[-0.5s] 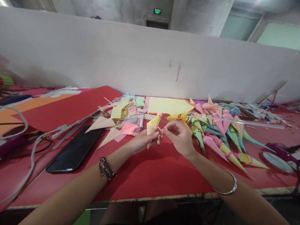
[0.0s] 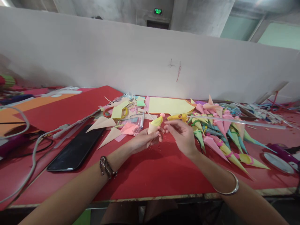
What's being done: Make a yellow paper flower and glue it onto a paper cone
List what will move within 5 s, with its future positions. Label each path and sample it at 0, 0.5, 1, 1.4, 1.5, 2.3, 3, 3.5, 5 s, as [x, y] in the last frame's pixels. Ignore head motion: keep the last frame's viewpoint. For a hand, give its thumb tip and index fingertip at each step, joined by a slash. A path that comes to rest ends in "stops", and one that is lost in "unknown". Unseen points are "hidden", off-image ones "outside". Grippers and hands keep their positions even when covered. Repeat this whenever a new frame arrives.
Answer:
paper cone with yellow and pink top: [154, 126] [154, 127] [154, 127] [155, 127] [155, 128] [155, 129] [155, 131] [156, 134] [153, 122]
small piece of pink clay: [159, 128] [159, 130] [160, 134] [159, 137] [159, 138] [160, 141] [161, 147] [160, 153] [160, 130]
left hand: [162, 133]/[162, 135] [162, 134]/[161, 135] [161, 135]/[161, 137] [161, 136]/[161, 138] [161, 136]/[162, 139] [161, 138]/[161, 144] [162, 145]/[161, 150] [162, 151]/[161, 156] [161, 130]/[159, 134]
right hand: [168, 126]/[165, 125] [169, 125]/[165, 122] [171, 123]/[166, 121] [169, 125]/[164, 123] [168, 128]/[164, 127] [163, 132]/[160, 132] [161, 134]/[162, 124] [158, 141]/[154, 126] [162, 132]/[158, 132]

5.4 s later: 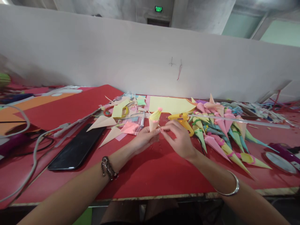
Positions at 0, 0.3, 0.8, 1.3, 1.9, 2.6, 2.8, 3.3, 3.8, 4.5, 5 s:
right hand: [163, 131]/[160, 132] [169, 128]/[166, 130] [165, 130]/[162, 130] [164, 131]/[161, 132] [165, 130]/[160, 128] [167, 128]/[161, 123] [167, 128]/[162, 127] [166, 128]/[161, 125] [167, 128]/[164, 129] [168, 128]/[163, 130] [168, 126]/[163, 124]

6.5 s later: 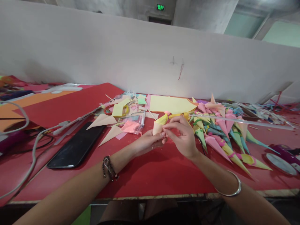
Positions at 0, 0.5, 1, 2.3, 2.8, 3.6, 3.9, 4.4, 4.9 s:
paper cone with yellow and pink top: [159, 125] [159, 126] [160, 126] [152, 121] [154, 120] [155, 124] [159, 128] [158, 129] [156, 133]
thin wooden stick: hidden hidden hidden [159, 125] [160, 125] [162, 128] [159, 124] [153, 116] [153, 115]
left hand: [167, 133]/[164, 140] [168, 136]/[165, 142] [169, 137]/[166, 143] [162, 126]/[164, 133] [161, 124]/[163, 133] [162, 130]/[160, 139] [164, 136]/[159, 147] [165, 139]/[156, 146] [162, 145]/[155, 156]
right hand: [166, 129]/[163, 129] [166, 128]/[167, 126] [165, 128]/[169, 120] [164, 130]/[162, 130] [168, 127]/[166, 122] [171, 124]/[169, 119] [174, 121]/[171, 123] [170, 125]/[170, 120] [167, 128]/[162, 116]

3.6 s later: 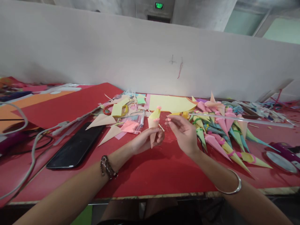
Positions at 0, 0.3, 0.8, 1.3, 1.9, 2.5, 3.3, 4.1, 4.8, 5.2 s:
paper cone with yellow and pink top: [154, 123] [158, 128] [157, 128] [155, 133] [160, 136] [158, 126] [158, 126] [158, 127] [160, 128] [161, 129]
thin wooden stick: [161, 128] [158, 123] [152, 116] [152, 115] [154, 118] [152, 115] [152, 115] [152, 115] [153, 116] [154, 117]
left hand: [161, 129]/[159, 139] [163, 135]/[158, 146] [164, 138]/[155, 146] [161, 144]/[155, 155] [164, 143]/[168, 146] [164, 132]/[159, 138] [162, 134]/[159, 140] [165, 135]/[159, 139] [168, 137]/[160, 142] [169, 139]/[161, 145]
right hand: [170, 123]/[168, 119] [173, 120]/[170, 123] [169, 124]/[169, 119] [166, 128]/[161, 115] [167, 126]/[167, 121] [167, 124]/[169, 122] [165, 127]/[164, 125] [164, 127]/[165, 126] [163, 128]/[159, 126] [162, 133]/[157, 127]

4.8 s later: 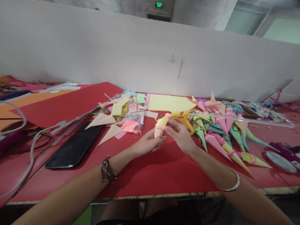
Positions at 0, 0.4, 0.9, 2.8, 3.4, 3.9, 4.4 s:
paper cone with yellow and pink top: [160, 128] [161, 129] [160, 129] [130, 108] [135, 111] [138, 113] [138, 113]
small plastic bag of pink clay: [130, 126] [130, 126] [130, 126] [134, 127] hidden hidden [137, 132]
thin wooden stick: [153, 116] [154, 117] [154, 117] [159, 124] [160, 125] [143, 118] [143, 119]
left hand: [168, 137]/[160, 142] [169, 139]/[161, 145] [168, 139]/[163, 149] [135, 114]/[133, 118] [138, 116]/[136, 120] [141, 116]/[140, 120] [143, 116]/[140, 121]
right hand: [164, 127]/[160, 126] [163, 133]/[157, 127] [161, 132]/[157, 127] [138, 131]/[134, 128] [136, 133]/[132, 133] [135, 137]/[134, 139] [152, 132]/[148, 133]

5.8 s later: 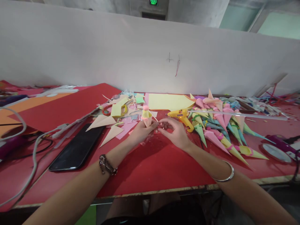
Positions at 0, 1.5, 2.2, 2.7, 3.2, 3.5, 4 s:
paper cone with yellow and pink top: [147, 117] [150, 117] [152, 118] [154, 122] [156, 122] stops
thin wooden stick: [156, 119] [160, 124] [161, 125] [162, 127] [162, 127] hidden hidden
left hand: [159, 122]/[157, 130] [160, 123]/[156, 131] [161, 124]/[154, 132] [163, 126]/[159, 135] [165, 128]/[159, 136] [165, 128]/[162, 137] [166, 129]/[161, 138]
right hand: [159, 129]/[158, 125] [166, 122]/[160, 120] [165, 123]/[161, 121] [167, 121]/[162, 120] [167, 121]/[163, 120] [166, 123]/[163, 122] [163, 125]/[160, 126]

